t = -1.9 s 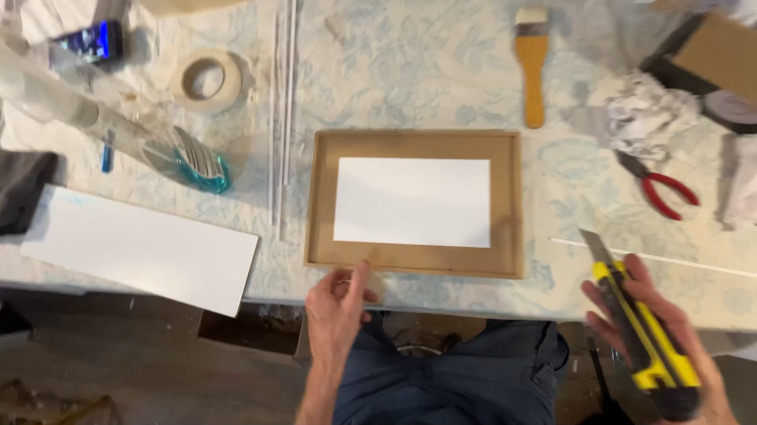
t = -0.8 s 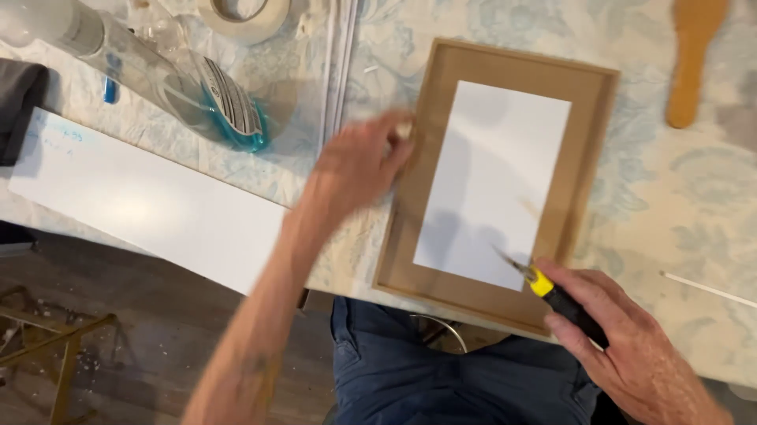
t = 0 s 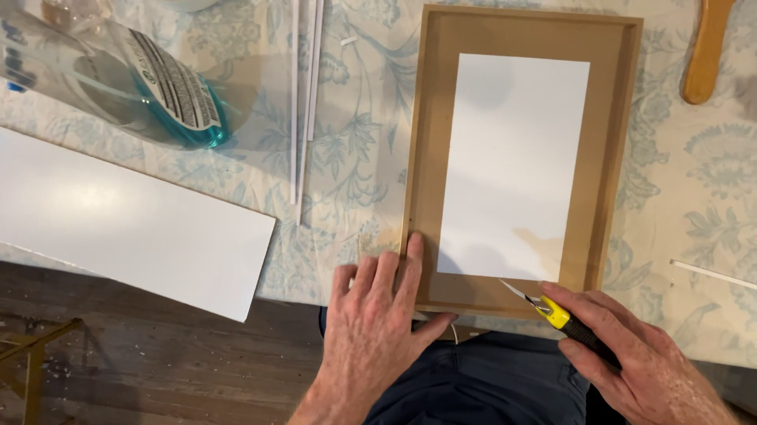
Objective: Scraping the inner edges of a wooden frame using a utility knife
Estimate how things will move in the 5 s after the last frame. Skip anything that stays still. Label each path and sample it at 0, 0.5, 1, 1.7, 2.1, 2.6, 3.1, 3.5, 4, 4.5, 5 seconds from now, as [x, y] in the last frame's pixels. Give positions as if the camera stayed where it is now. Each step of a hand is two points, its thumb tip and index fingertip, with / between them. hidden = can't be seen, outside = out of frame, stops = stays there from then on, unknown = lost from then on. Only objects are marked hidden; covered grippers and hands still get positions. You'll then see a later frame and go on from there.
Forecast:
yellow and black utility knife: [595, 342] [553, 313] [505, 267] [504, 259] [505, 260] [506, 262] [511, 267] [508, 256] [515, 251] [525, 220] [517, 200]
left hand: [454, 313]/[415, 238] [452, 311]/[413, 236] [428, 259]/[395, 228] [424, 252]/[399, 233] [425, 252]/[398, 230] [427, 250]/[400, 232] [427, 249]/[400, 232] [429, 250]/[400, 230] [431, 251]/[403, 235] [439, 247]/[402, 239] [442, 241]/[399, 230]
right hand: [565, 342]/[539, 283] [522, 322]/[500, 267] [480, 285]/[437, 240] [464, 275]/[432, 233] [465, 273]/[435, 235] [469, 270]/[437, 232] [485, 269]/[438, 237] [470, 278]/[438, 234] [473, 266]/[441, 233] [489, 255]/[443, 225] [484, 253]/[434, 223]

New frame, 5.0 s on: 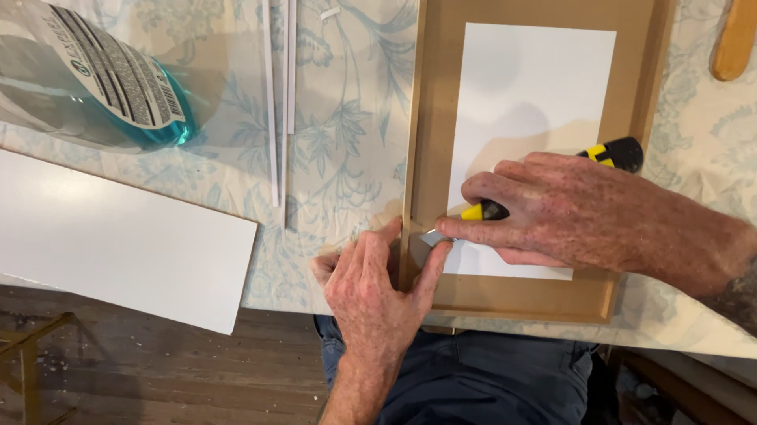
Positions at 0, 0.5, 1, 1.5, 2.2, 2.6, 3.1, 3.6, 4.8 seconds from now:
wooden picture frame with white centre: [531, 150] [533, 148] [533, 147] [533, 147] [532, 145] [531, 146] [532, 145] [535, 146] [549, 155]
yellow and black utility knife: [532, 191] [538, 209] [538, 225] [540, 226] [540, 232] [537, 233] [573, 251] [619, 320] [574, 349]
left hand: [449, 241]/[400, 229] [448, 241]/[402, 225] [447, 242]/[405, 222] [449, 243]/[404, 223] [447, 242]/[405, 221] [445, 243]/[406, 220] [436, 237]/[407, 222] [417, 244]/[416, 224] [481, 329]/[474, 323]
right hand: [494, 249]/[439, 220] [495, 226]/[445, 220] [501, 249]/[448, 222] [498, 257]/[450, 222] [504, 242]/[448, 218] [491, 266]/[448, 221] [527, 263]/[496, 211] [606, 300]/[570, 248] [564, 291]/[542, 310]

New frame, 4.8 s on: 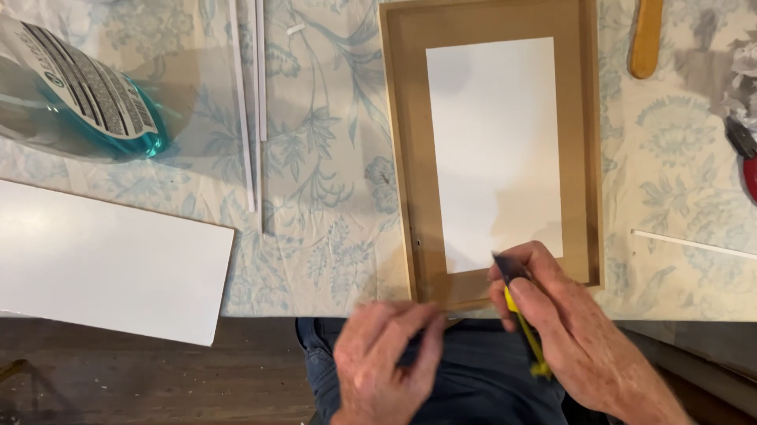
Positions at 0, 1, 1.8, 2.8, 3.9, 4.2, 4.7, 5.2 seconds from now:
yellow and black utility knife: [528, 325] [489, 339] [468, 302] [470, 303] [481, 299] [491, 304] stops
left hand: [443, 314]/[435, 308] [418, 291]/[414, 281] [415, 282]/[417, 252] [412, 281]/[417, 252] [421, 264]/[407, 249] [398, 242]/[412, 240] [414, 234]/[417, 235] [354, 245]/[349, 230]
right hand: [514, 273]/[498, 293] [457, 331]/[454, 292] [435, 282]/[434, 248] [440, 280]/[430, 242] [447, 276]/[441, 245] [454, 275]/[449, 240] [454, 282]/[450, 253] [451, 281]/[445, 250]

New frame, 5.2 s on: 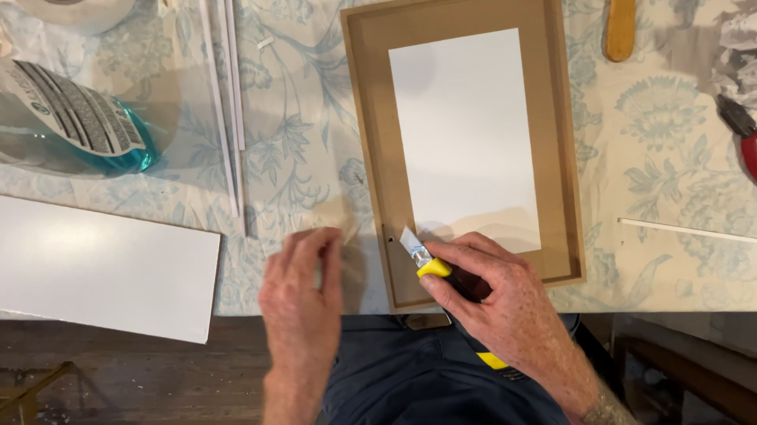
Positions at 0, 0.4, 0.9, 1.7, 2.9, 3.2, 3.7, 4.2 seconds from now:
yellow and black utility knife: [468, 305] [457, 305] [451, 303] [456, 300] [464, 295] [459, 297] [465, 290] [466, 290]
left hand: [338, 247]/[335, 232] [373, 271]/[352, 260] [389, 278]/[396, 251] [387, 276]/[395, 249] [387, 275]/[398, 248] [384, 275]/[397, 250] stops
right hand: [426, 279]/[422, 249] [416, 282]/[411, 241] [414, 278]/[407, 237] [419, 279]/[415, 251] [420, 275]/[415, 249] [417, 276]/[412, 251] [420, 272]/[410, 246] [421, 274]/[409, 244]

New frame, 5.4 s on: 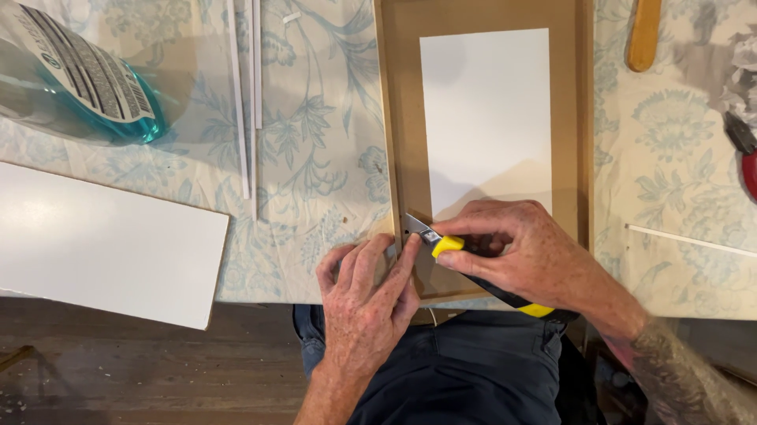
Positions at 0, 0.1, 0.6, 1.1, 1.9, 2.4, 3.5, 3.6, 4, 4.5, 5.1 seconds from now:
wooden picture frame with white centre: [488, 142] [487, 144] [486, 145] [486, 146] [483, 144] [483, 145] [491, 149] [491, 148] [492, 149] [489, 147] [491, 159]
yellow and black utility knife: [492, 274] [492, 274] [494, 266] [494, 267] [496, 252] [496, 253] [562, 322] [568, 317] [590, 296] [587, 290] [592, 310]
left hand: [394, 268]/[417, 238] [397, 266]/[417, 236] [393, 267]/[414, 238] [392, 268]/[415, 237] [393, 272]/[414, 236] [393, 271]/[413, 237] [407, 235]/[392, 209] [403, 235]/[392, 206] [399, 235]/[393, 207] [391, 134]/[374, 99] [385, 89]/[377, 45]
right hand: [438, 259]/[425, 234] [438, 259]/[426, 230] [440, 257]/[423, 233] [438, 259]/[425, 233] [440, 259]/[422, 230] [444, 251]/[418, 228] [527, 290]/[523, 255] [534, 289]/[532, 251] [565, 261]/[562, 223] [571, 257]/[574, 229] [567, 277]/[572, 247]

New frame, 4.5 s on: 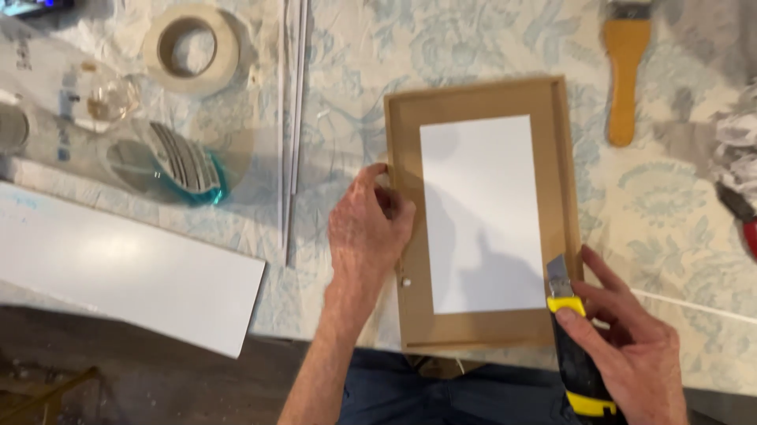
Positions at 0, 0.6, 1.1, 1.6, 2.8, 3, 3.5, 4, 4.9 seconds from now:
wooden picture frame with white centre: [483, 213] [482, 223] [483, 228] [480, 225] [473, 219] stops
yellow and black utility knife: [578, 349] [580, 368] [614, 310] [531, 220] [486, 174] [485, 173] [490, 176] [488, 183] [490, 174]
left hand: [399, 201]/[387, 172] [395, 165]/[389, 133] [433, 209]/[402, 169] [428, 218]/[402, 184] [419, 189]/[385, 170] [418, 188]/[384, 167] stops
right hand: [562, 316]/[565, 289] [556, 334]/[562, 306] [608, 272]/[596, 243] [493, 226]/[475, 184] [459, 190]/[425, 173] [457, 195]/[420, 174] [464, 191]/[430, 171] stops

